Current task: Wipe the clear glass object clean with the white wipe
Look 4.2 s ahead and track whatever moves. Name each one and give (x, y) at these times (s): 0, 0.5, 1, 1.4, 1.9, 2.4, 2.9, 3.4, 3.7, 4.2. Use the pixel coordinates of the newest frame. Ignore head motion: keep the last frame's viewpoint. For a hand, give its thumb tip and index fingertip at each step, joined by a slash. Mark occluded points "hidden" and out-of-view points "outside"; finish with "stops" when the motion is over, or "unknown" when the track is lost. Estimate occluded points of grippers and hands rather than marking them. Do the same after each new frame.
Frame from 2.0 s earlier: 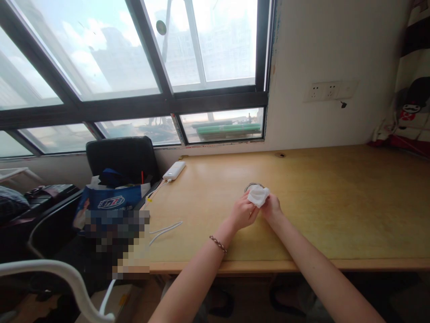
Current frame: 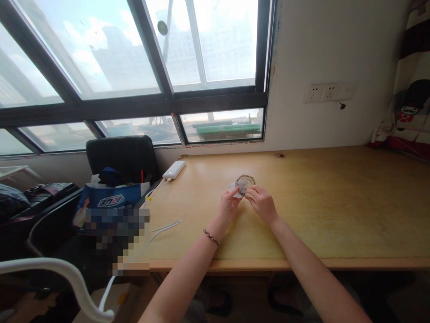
white wipe: (236, 189) (229, 186) (230, 187) (234, 188) (239, 190) (244, 193) (247, 198) (254, 192) (254, 195) (248, 190)
clear glass ashtray: (245, 185) (248, 185) (279, 175) (313, 166) (310, 168) stops
left hand: (239, 187)/(241, 184) (232, 186)/(231, 180) (229, 185)/(229, 182) (230, 184)/(232, 180) (234, 185)/(238, 185) (237, 186)/(243, 188) (242, 192)/(244, 188) (244, 195)/(245, 189) (250, 199)/(251, 196) (246, 193)/(244, 187)
right hand: (248, 196)/(245, 193) (251, 195)/(249, 193) (285, 182)/(283, 183) (319, 172)/(316, 173) (319, 175)/(318, 176) unknown

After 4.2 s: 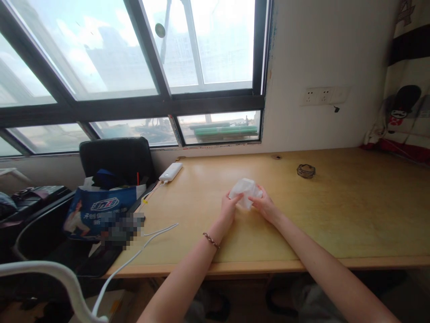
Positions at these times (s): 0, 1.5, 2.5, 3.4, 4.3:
right hand: (252, 197)/(254, 185) (257, 193)/(262, 180) (260, 191)/(265, 179) (258, 193)/(259, 180) (261, 193)/(260, 180)

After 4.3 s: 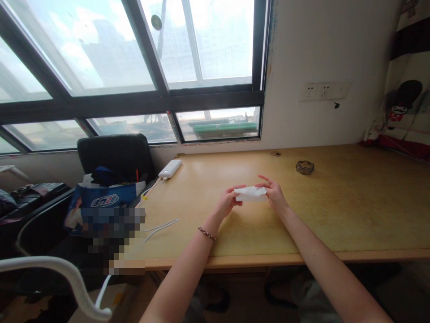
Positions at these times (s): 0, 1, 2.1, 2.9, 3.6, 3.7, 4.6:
white wipe: (251, 192) (250, 190) (260, 189) (255, 192) (250, 191) stops
left hand: (241, 193)/(245, 189) (237, 193)/(235, 191) (248, 201)/(255, 203) (251, 204)/(257, 201) (251, 200)/(253, 203) (251, 201)/(252, 206) (244, 193)/(247, 195)
right hand: (260, 189)/(259, 176) (262, 190)/(260, 190) (271, 180)/(274, 174) (263, 182)/(265, 174) (257, 187)/(246, 190) (258, 185)/(247, 188) (262, 183)/(261, 179)

